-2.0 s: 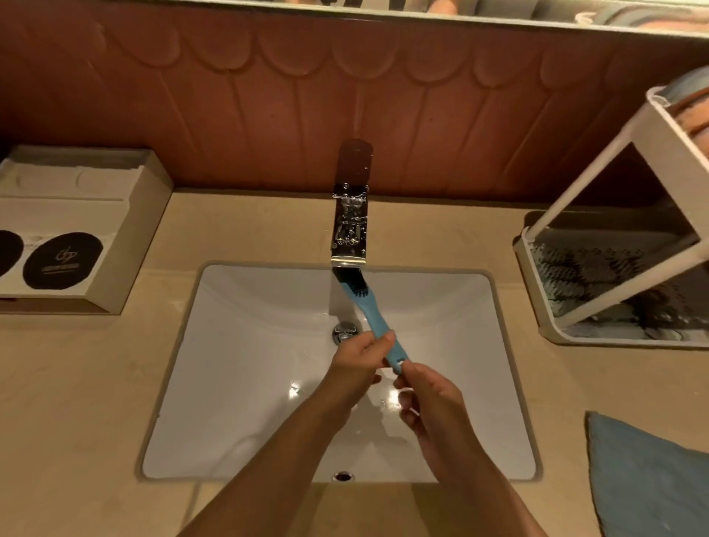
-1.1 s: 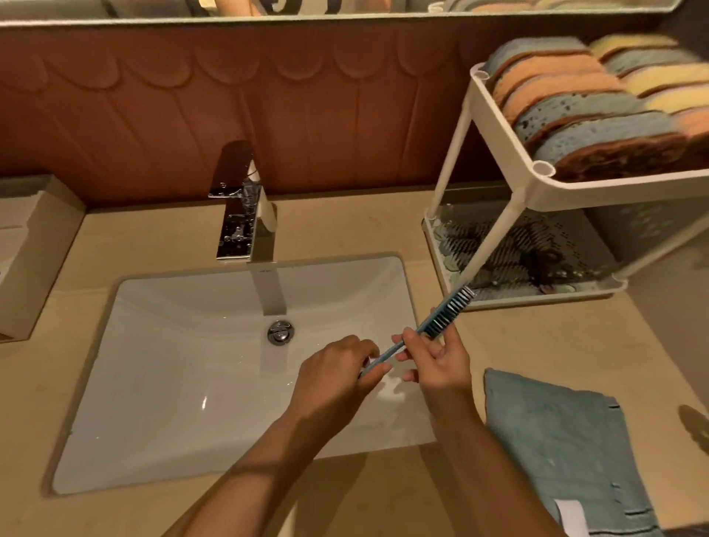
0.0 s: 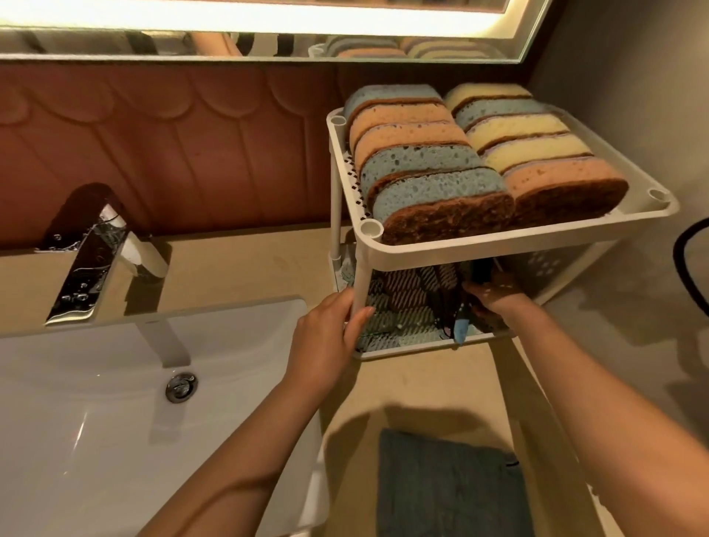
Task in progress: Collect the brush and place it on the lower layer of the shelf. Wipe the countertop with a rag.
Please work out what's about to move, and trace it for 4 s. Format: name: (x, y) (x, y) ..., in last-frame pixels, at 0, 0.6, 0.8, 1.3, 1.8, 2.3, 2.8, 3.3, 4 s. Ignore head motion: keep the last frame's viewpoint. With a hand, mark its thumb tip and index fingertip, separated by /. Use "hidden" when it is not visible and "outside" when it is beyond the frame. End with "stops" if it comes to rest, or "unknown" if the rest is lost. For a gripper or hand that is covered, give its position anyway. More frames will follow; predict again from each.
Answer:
folded blue-grey rag: (454, 490) (454, 490) (454, 490) (454, 490) outside outside (391, 452) (392, 443) outside
left hand: (370, 305)/(364, 303) (369, 302)/(362, 300) (371, 303)/(364, 300) (349, 395)/(362, 390) outside/(416, 489) outside/(430, 474) (382, 449)/(367, 397) (385, 445)/(370, 389) outside/(358, 511)
right hand: (463, 283)/(473, 275) (460, 283)/(475, 269) (466, 292)/(472, 279) (450, 424)/(439, 410) outside/(479, 534) (461, 508)/(486, 464) (389, 423)/(408, 382) (394, 414)/(404, 389) outside/(405, 484)

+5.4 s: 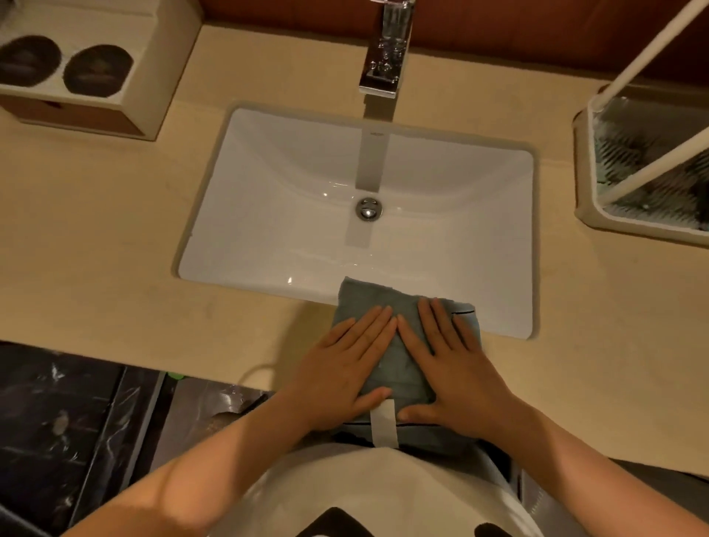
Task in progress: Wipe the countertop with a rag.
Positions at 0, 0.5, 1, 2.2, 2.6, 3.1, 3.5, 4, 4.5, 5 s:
folded blue-grey rag: (401, 365) (251, 341) (160, 327) outside outside outside (6, 184) (40, 188) (139, 232) (132, 234)
left hand: (392, 382)/(389, 318) (239, 353)/(237, 292) (137, 330)/(127, 310) outside outside outside outside (16, 189)/(13, 160) (132, 233)/(117, 203) (136, 220)/(120, 174)
right hand: (391, 414)/(400, 312) (239, 383)/(242, 287) (139, 367)/(140, 277) outside outside outside outside (14, 215)/(32, 144) (114, 248)/(159, 199) (200, 203)/(230, 175)

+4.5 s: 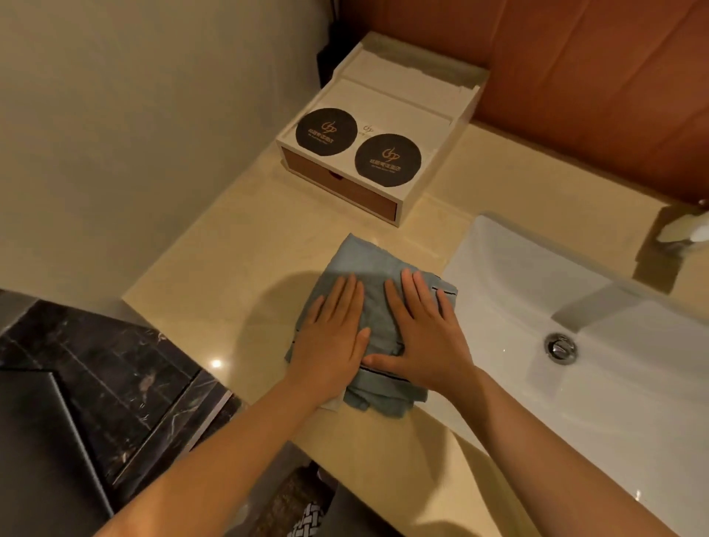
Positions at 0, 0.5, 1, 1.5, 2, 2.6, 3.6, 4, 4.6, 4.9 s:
folded blue-grey rag: (371, 324) (389, 348) (402, 324) (451, 276) (485, 220) (504, 187) (515, 188) (575, 220) (594, 245) (605, 267)
left hand: (367, 327)/(356, 284) (404, 340)/(393, 277) (435, 320)/(434, 263) (477, 270)/(472, 233) (533, 195)/(512, 163) (553, 157)/(533, 128) (512, 162)/(511, 133) (569, 195)/(572, 160) (601, 244)/(596, 202) (602, 292)/(584, 261)
right hand: (358, 347)/(389, 289) (444, 323)/(469, 294) (465, 314)/(477, 284) (512, 268)/(522, 237) (554, 192)/(562, 167) (573, 161)/(583, 139) (532, 163)/(542, 142) (592, 195)/(612, 173) (609, 241)/(626, 225) (604, 282)/(639, 254)

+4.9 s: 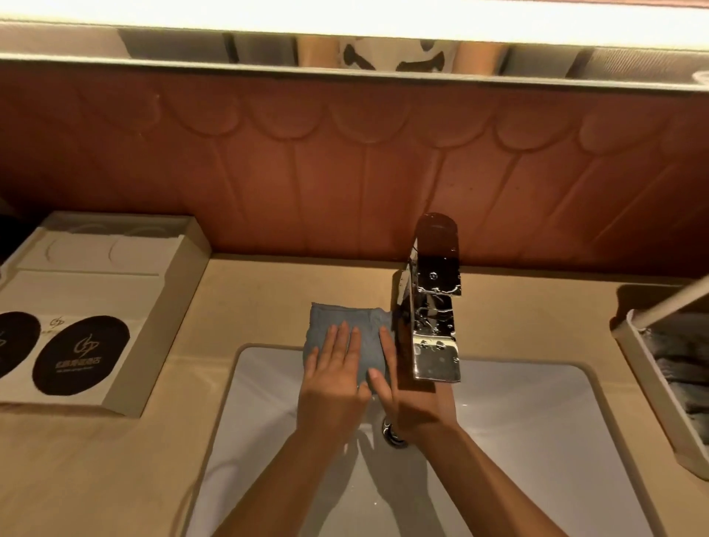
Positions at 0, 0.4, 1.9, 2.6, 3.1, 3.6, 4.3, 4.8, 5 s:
folded blue-grey rag: (366, 352) (443, 359) (492, 314) (527, 339) (562, 365) (564, 370) (602, 466) outside outside
left hand: (369, 382)/(355, 348) (448, 400)/(427, 355) (493, 287)/(472, 264) (513, 312)/(496, 292) (514, 369)/(490, 365) (532, 364)/(513, 356) (564, 465)/(543, 429) outside/(587, 488) outside/(620, 510)
right hand: (368, 370)/(385, 327) (457, 355)/(462, 334) (490, 283)/(488, 290) (520, 316)/(524, 282) (571, 355)/(574, 313) (551, 341)/(559, 306) (610, 441)/(609, 387) (647, 513)/(642, 450) (652, 527)/(658, 472)

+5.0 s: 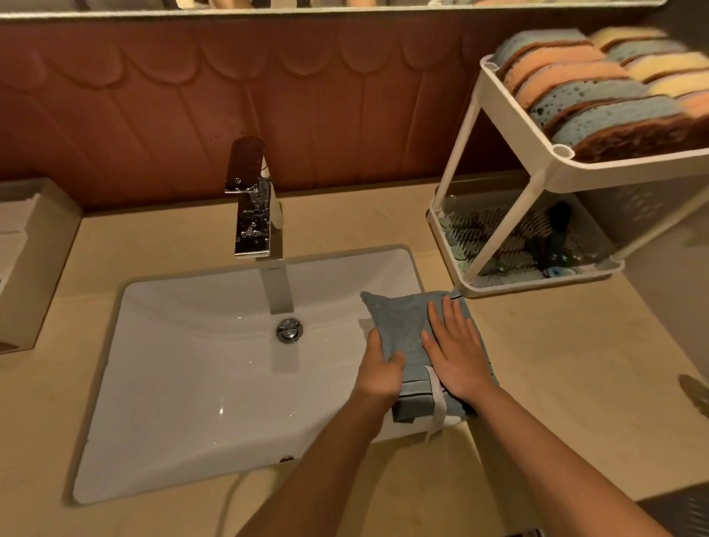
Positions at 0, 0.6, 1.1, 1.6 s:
folded blue-grey rag: (427, 354) (525, 369) (591, 373) (555, 407)
left hand: (401, 348)/(394, 318) (512, 361)/(500, 328) (574, 374)/(556, 338) (521, 431)/(503, 380)
right hand: (423, 328)/(433, 297) (520, 344)/(519, 312) (594, 350)/(590, 323) (544, 377)/(545, 354)

